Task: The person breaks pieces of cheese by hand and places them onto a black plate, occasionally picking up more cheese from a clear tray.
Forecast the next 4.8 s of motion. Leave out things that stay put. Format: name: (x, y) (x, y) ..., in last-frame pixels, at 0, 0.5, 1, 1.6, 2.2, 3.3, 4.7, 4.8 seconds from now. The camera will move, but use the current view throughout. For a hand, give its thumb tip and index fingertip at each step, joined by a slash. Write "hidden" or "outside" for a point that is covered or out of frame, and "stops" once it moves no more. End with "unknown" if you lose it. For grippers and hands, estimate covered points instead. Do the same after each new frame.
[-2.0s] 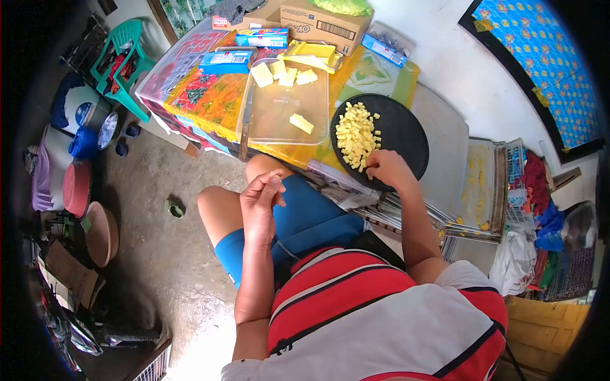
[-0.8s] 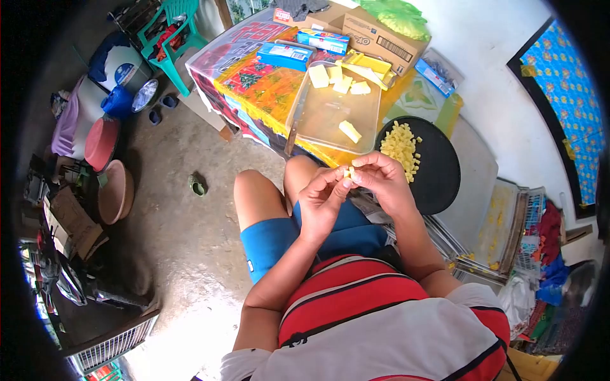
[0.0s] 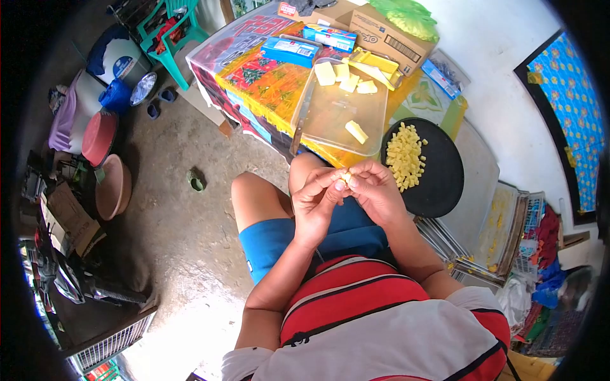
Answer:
small cheese cube: (345, 176) (334, 179) (329, 179) (339, 186) (338, 190) (329, 181) (334, 185) hidden
left hand: (340, 186)/(344, 172) (327, 185)/(332, 174) (321, 181)/(327, 174) (332, 186)/(341, 190) (329, 187)/(340, 191) (321, 178)/(332, 182) (317, 178)/(337, 184) (330, 182)/(339, 188)
right hand: (353, 179)/(351, 170) (342, 180)/(340, 170) (332, 187)/(329, 169) (338, 194)/(338, 177) (340, 199)/(336, 181) (333, 188)/(327, 170) (336, 193)/(334, 178) (335, 192)/(333, 177)

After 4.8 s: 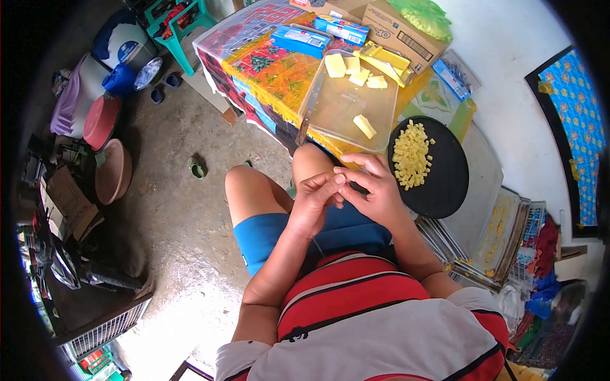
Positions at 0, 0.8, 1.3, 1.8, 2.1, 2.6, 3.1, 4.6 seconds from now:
thick cheese stick: (364, 126) (364, 126) (364, 125) (345, 134) (325, 158) (321, 162) (321, 164) (369, 128)
left hand: (337, 177)/(346, 183) (346, 178)/(349, 173) (341, 180)/(346, 176) (323, 162)/(325, 156) (316, 154)/(321, 144) (309, 156)/(320, 151) (302, 155)/(317, 155) (327, 169)/(326, 160)
right hand: (342, 187)/(341, 172) (429, 145)/(425, 133) (373, 129)/(379, 113) (347, 136)/(345, 114) (327, 160)/(319, 132) (325, 160)/(315, 137) (323, 164)/(313, 140) (339, 162)/(332, 148)

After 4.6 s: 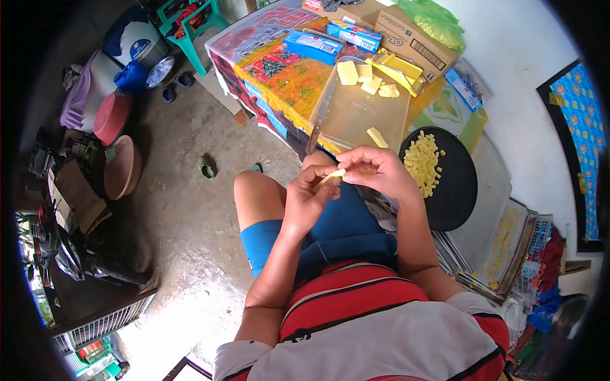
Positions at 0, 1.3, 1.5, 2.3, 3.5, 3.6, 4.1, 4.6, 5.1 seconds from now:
left hand: (336, 181)/(335, 172) (319, 174)/(324, 163) (335, 180)/(336, 169) (339, 189)/(339, 178) (339, 183)/(338, 177) (337, 185)/(335, 177) (324, 181)/(326, 174) (335, 182)/(335, 173) (337, 185)/(339, 179)
right hand: (348, 175)/(342, 160) (428, 147)/(430, 140) (436, 150)/(436, 146) (357, 182)/(350, 175) (360, 187)/(353, 174) (353, 188)/(348, 177) (408, 148)/(406, 140) (415, 146)/(412, 141) (354, 181)/(347, 172)

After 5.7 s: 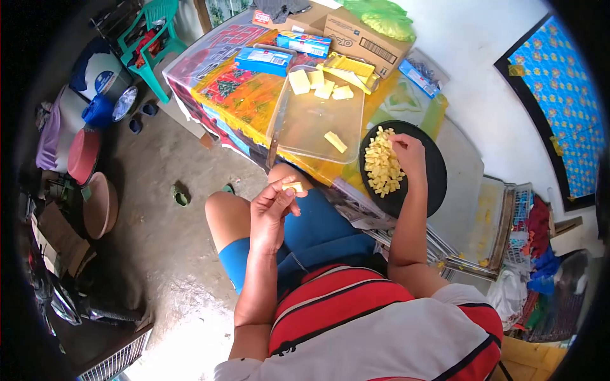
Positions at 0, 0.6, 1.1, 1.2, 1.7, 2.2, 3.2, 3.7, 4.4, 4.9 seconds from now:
thin cheese strip: (293, 187) (296, 190) (291, 190) (286, 188) (306, 191) (309, 196) (299, 198) (301, 193) (298, 193) (296, 196)
left hand: (290, 190)/(293, 179) (297, 195)/(297, 190) (289, 195)/(292, 192) (288, 193)/(289, 191) (305, 198)/(304, 190) (305, 204)/(305, 196) (302, 203)/(302, 195) (303, 199)/(303, 190) (302, 200)/(301, 187) (285, 195)/(304, 188)
right hand: (395, 141)/(393, 137) (310, 193)/(303, 182) (353, 153)/(348, 146) (386, 144)/(383, 135) (349, 160)/(344, 152) (316, 192)/(307, 186) (341, 161)/(334, 153) (401, 143)/(400, 138) (317, 183)/(307, 171) (397, 144)/(395, 136)

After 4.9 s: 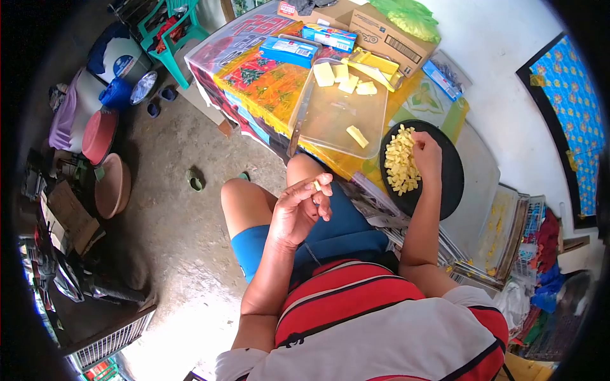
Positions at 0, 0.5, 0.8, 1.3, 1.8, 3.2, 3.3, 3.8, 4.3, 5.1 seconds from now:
thick cheese stick: (357, 136) (357, 136) (357, 136) (357, 136) (357, 136) (307, 174) (306, 177) (310, 176) (312, 178) (315, 186)
thin cheese strip: (316, 186) (320, 192) (326, 194) (364, 157) (431, 160) hidden hidden hidden hidden hidden
left hand: (307, 184)/(326, 179) (319, 190)/(326, 193) (325, 192)/(332, 194) (314, 187)/(325, 187) (322, 183)/(330, 184) (304, 173)/(306, 164) (300, 175)/(305, 167) (307, 183)/(309, 167) (308, 185)/(310, 168) (302, 179)/(312, 174)
right hand: (418, 143)/(416, 135) (411, 138)/(415, 133) (346, 192)/(338, 172) (368, 162)/(367, 152) (439, 161)/(439, 157) (310, 176)/(301, 152) (309, 178)/(300, 154) (316, 180)/(306, 154) (321, 187)/(308, 155) (315, 177)/(304, 168)

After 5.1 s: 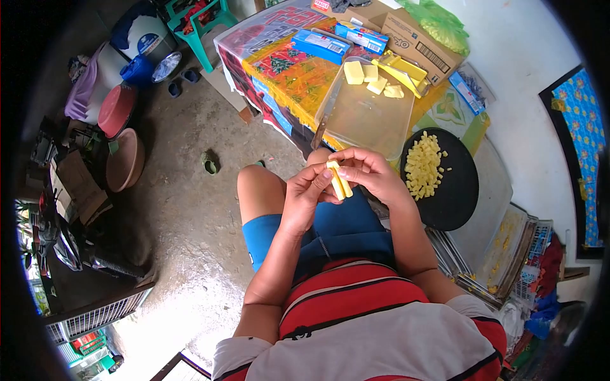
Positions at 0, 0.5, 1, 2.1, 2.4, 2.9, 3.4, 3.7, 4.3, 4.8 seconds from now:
thick cheese stick: (339, 180) (361, 151) (375, 141) (381, 142) stops
thin cheese strip: hidden (325, 172) (333, 169) (330, 167) (345, 170) (348, 176) (338, 174) (348, 173) (346, 178) (337, 176)
left hand: (328, 171)/(338, 168) (315, 165)/(331, 158) (330, 172)/(333, 168) (324, 171)/(332, 164) (342, 177)/(342, 167) (340, 182)/(343, 175) (334, 178)/(337, 171) (340, 176)/(344, 167) (341, 182)/(341, 174) (334, 179)/(335, 171)
right hand: (341, 171)/(331, 160) (365, 143)/(356, 135) (366, 143)/(368, 130) (428, 140)/(427, 133) (443, 145)/(441, 139) (358, 172)/(350, 165) (407, 141)/(405, 135) (443, 150)/(441, 139) (358, 176)/(353, 168) (427, 144)/(425, 136)

